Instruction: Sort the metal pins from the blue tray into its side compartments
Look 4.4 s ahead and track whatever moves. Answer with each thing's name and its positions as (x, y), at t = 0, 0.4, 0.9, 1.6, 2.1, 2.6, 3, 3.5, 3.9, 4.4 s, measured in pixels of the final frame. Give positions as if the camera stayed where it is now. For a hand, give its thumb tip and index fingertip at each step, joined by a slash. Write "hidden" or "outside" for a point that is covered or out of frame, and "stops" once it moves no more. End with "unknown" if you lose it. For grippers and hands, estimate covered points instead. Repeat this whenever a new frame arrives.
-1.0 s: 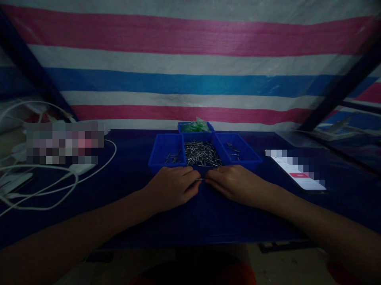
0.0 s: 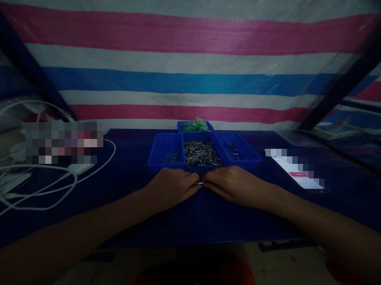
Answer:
right hand: (208, 186)/(210, 188) (210, 179)/(212, 181) (212, 179)/(213, 179) (212, 179)/(213, 179) (211, 178)/(213, 180) (207, 180)/(207, 182) (208, 182)/(211, 184) (212, 183)/(215, 186) (212, 185)/(215, 186) (212, 181)/(214, 183)

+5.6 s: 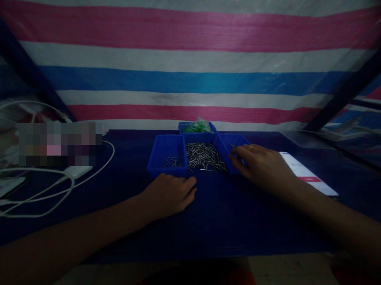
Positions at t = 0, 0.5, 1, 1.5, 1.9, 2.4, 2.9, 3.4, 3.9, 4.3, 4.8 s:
left hand: (194, 191)/(189, 189) (194, 190)/(190, 190) (194, 191)/(189, 189) (194, 191)/(191, 189) (194, 191)/(190, 189) (194, 191)/(190, 189) (194, 191)/(191, 188) (194, 192)/(198, 185) (194, 193)/(195, 190) stops
right hand: (233, 159)/(233, 157) (223, 166)/(224, 166) (244, 151)/(242, 148) (220, 188)/(209, 178) (219, 189)/(206, 182) (222, 191)/(207, 185) (222, 189)/(212, 189) (222, 189)/(212, 189) (220, 194)/(212, 192) (220, 193)/(211, 192) (220, 192)/(208, 186)

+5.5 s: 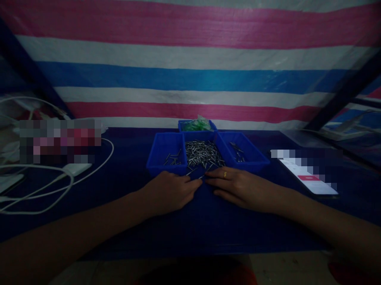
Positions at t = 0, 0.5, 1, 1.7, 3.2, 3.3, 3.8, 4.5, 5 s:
thin metal pin: (202, 177) (199, 175) (200, 179) (201, 183) (207, 194) (205, 192) (207, 186) (210, 189) (210, 195)
left hand: (193, 191)/(200, 184) (195, 189)/(198, 180) (194, 188)/(198, 178) (198, 189)/(194, 187) (207, 198)/(200, 195) (205, 196)/(197, 195) (198, 191)/(191, 195) (203, 197)/(206, 189) (205, 198)/(206, 194)
right hand: (217, 193)/(203, 184) (217, 193)/(204, 186) (219, 193)/(208, 191) (214, 196)/(201, 190) (215, 198)/(214, 196) (214, 200)/(213, 199) (216, 187)/(218, 190) (217, 193)/(218, 195) (214, 196)/(217, 200)

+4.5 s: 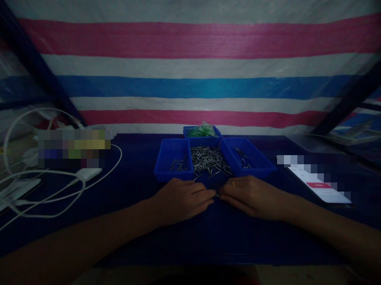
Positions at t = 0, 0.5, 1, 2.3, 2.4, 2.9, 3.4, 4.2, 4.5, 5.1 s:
left hand: (210, 203)/(213, 196) (212, 204)/(214, 201) (209, 212)/(211, 207) (205, 196)/(202, 196) (204, 196)/(202, 195) (208, 198)/(207, 195) (211, 211)/(216, 208) (212, 207)/(204, 203) (213, 206)/(205, 202) (205, 198)/(200, 199)

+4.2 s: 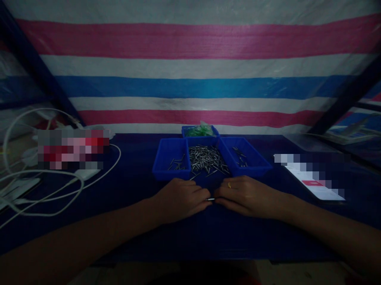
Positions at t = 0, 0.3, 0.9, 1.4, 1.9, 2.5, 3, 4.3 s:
thin metal pin: (211, 199) (211, 199) (211, 190) stops
left hand: (209, 204)/(201, 201) (210, 204)/(203, 200) (202, 196)/(197, 197) stops
right hand: (220, 203)/(218, 202) (220, 203)/(219, 203) (223, 193)/(223, 193) stops

